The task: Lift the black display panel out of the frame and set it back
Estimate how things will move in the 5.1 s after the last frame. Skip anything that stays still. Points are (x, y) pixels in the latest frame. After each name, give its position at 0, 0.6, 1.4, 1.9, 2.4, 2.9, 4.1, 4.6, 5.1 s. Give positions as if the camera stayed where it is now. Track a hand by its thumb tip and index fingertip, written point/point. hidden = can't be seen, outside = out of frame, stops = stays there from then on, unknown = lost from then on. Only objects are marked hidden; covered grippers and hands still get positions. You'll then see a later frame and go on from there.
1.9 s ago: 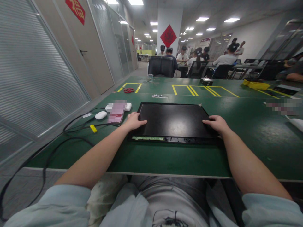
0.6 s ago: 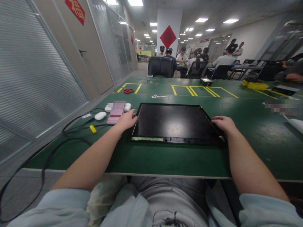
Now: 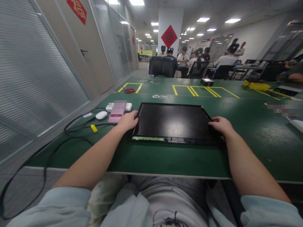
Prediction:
black display panel: (175, 120) (175, 119) (174, 118) (174, 116) (174, 119) (173, 119) (176, 110) (185, 109) (222, 104)
left hand: (137, 119)/(138, 112) (137, 117)/(141, 112) (138, 114)/(137, 108) (143, 111)/(140, 107) (146, 115)/(140, 115) (148, 117)/(140, 117) (133, 103)/(134, 106) (132, 103)/(137, 107) (135, 107)/(135, 108)
right hand: (208, 123)/(210, 121) (208, 123)/(210, 121) (209, 123)/(210, 121) (209, 123)/(210, 121) (209, 124)/(210, 121) (208, 123)/(209, 121) (218, 109)/(211, 112) (226, 110)/(223, 107) (237, 111)/(246, 113)

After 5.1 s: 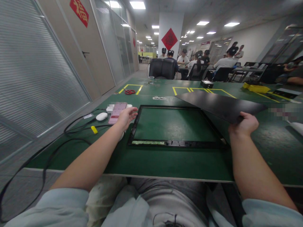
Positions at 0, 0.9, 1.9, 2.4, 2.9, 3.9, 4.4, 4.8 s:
black display panel: (222, 106) (233, 111) (224, 110) (199, 108) (192, 109) (175, 110) (166, 114) (169, 117)
left hand: (135, 108)/(135, 109) (143, 116)/(141, 115) (145, 119)/(143, 118) (145, 119)/(143, 117) (143, 113)/(140, 113) (133, 106)/(138, 101) (130, 107)/(133, 103) (133, 110)/(133, 107)
right hand: (237, 113)/(246, 115) (237, 119)/(246, 118) (225, 118)/(236, 118) (215, 117)/(219, 114) unknown

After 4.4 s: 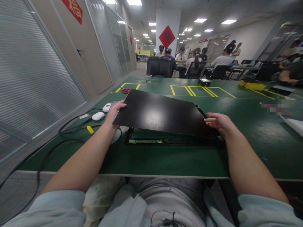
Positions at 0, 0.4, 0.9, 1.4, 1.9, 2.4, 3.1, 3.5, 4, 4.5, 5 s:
black display panel: (164, 113) (166, 115) (169, 118) (170, 118) (171, 118) (171, 119) (171, 119) (171, 120) (171, 120) (171, 119) (172, 121)
left hand: (126, 106)/(130, 101) (130, 109)/(130, 106) (135, 112)/(134, 109) (137, 114)/(138, 110) (139, 115)/(140, 111) (141, 116)/(142, 111) (142, 116)/(142, 114) (143, 116)/(141, 115) (142, 116)/(141, 113) (142, 115)/(141, 111) (143, 119)/(141, 116)
right hand: (208, 117)/(207, 114) (209, 117)/(209, 116) (210, 118)/(210, 117) (211, 119)/(210, 118) (211, 120)/(210, 119) (210, 120)/(209, 120) stops

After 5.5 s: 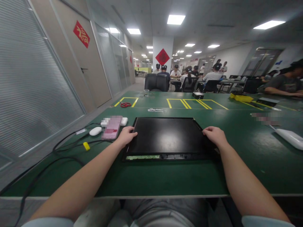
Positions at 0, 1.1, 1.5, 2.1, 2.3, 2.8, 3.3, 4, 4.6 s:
left hand: (139, 134)/(138, 131) (135, 132)/(135, 126) (135, 134)/(136, 127) (133, 135)/(134, 122) (133, 131)/(132, 119) (134, 126)/(131, 120) (138, 124)/(134, 121) (139, 125)/(138, 124) (139, 126)/(138, 122)
right hand: (205, 132)/(203, 134) (205, 132)/(204, 133) (207, 131)/(206, 132) (205, 133)/(204, 133) (205, 134)/(204, 133) (206, 136)/(203, 134) (205, 135)/(203, 134) (208, 137)/(203, 133) (204, 132)/(204, 129)

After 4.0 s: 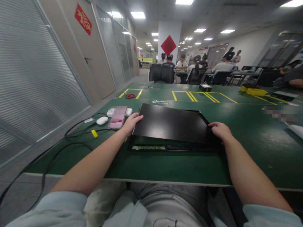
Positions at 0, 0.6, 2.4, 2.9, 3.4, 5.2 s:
black display panel: (172, 124) (172, 120) hidden hidden (230, 115) (213, 107)
left hand: (143, 115)/(142, 115) (144, 117)/(142, 112) (146, 125)/(147, 120) (147, 128)/(148, 123) (147, 128)/(148, 124) (143, 115)/(141, 112)
right hand: (213, 130)/(207, 127) (209, 125)/(209, 122) unknown

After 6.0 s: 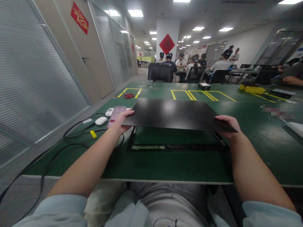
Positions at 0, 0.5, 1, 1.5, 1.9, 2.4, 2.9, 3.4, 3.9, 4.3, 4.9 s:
black display panel: (176, 113) (165, 117) (168, 119) (170, 121) stops
left hand: (135, 113)/(139, 108) (133, 112)/(137, 107) (137, 117)/(137, 112) (140, 120)/(138, 115) (141, 121)/(139, 117) (141, 121)/(140, 117) (142, 122)/(141, 117) (142, 120)/(140, 117) (142, 119)/(140, 117) (141, 117)/(140, 117) (139, 119)/(142, 113)

